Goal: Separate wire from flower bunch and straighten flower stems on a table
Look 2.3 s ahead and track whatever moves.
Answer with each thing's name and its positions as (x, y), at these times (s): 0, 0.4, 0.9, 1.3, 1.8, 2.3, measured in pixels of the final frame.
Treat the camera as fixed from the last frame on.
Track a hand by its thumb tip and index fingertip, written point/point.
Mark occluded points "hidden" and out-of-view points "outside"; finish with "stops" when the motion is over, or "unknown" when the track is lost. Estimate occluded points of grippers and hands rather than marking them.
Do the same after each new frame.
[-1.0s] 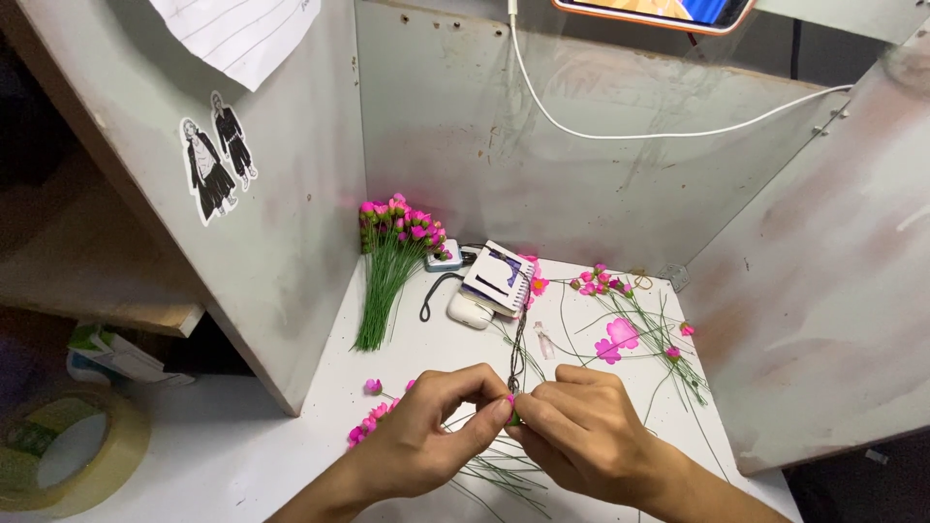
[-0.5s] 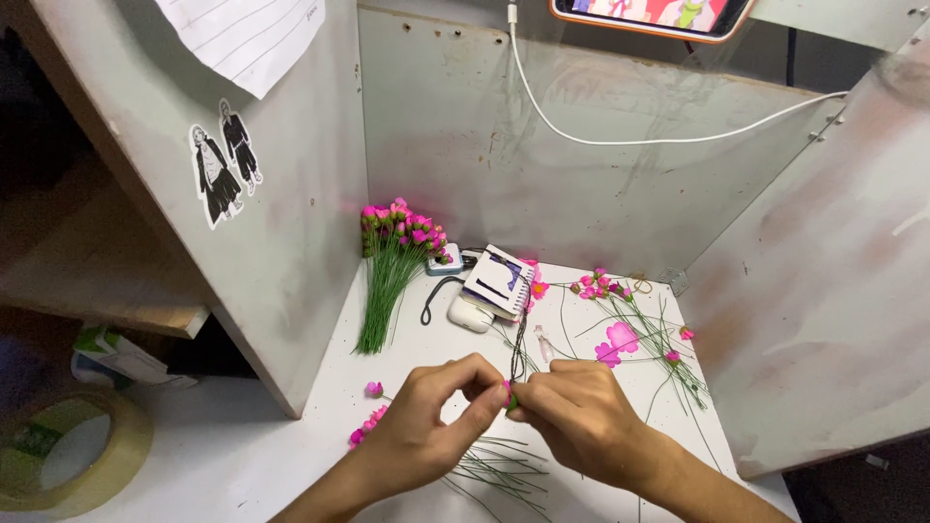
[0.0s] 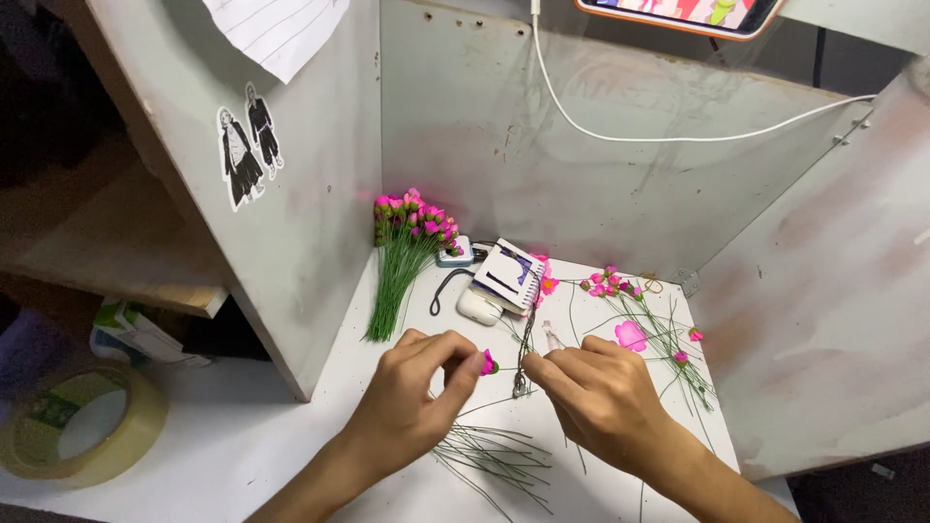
pink flower bud on green wire stem: (491, 365) (484, 388) (417, 426) (435, 430) stops
small pink flower bud on green wire stem: hidden hidden hidden (610, 278) (589, 243) (579, 238)
left hand: (482, 362)/(480, 375) (489, 396)/(497, 380) (416, 445)/(419, 423) (423, 442)/(425, 418) (514, 312)/(517, 293) (607, 249)/(575, 245)
right hand: (552, 360)/(532, 369) (534, 371)/(525, 385) (572, 340)/(570, 346) (615, 297)/(621, 307) (612, 264)/(614, 263) (607, 254)/(597, 257)

